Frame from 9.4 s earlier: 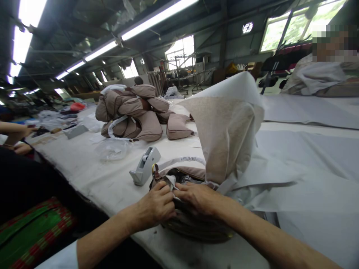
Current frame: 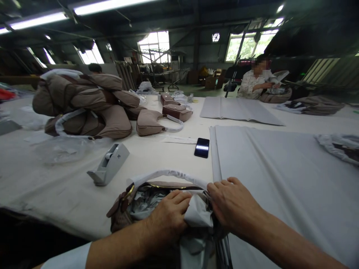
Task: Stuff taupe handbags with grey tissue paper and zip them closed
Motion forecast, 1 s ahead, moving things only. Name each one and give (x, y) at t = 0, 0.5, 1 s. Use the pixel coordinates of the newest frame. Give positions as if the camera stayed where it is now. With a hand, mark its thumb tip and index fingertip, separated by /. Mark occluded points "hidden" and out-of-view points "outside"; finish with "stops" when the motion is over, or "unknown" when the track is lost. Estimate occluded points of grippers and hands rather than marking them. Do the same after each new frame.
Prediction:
taupe handbag with wrapped handle: (165, 220) (171, 224) (175, 230)
left hand: (192, 218)/(197, 217) (204, 236)/(206, 212) unknown
right hand: (217, 203)/(212, 200) (216, 201)/(216, 203) (218, 192)/(218, 195)

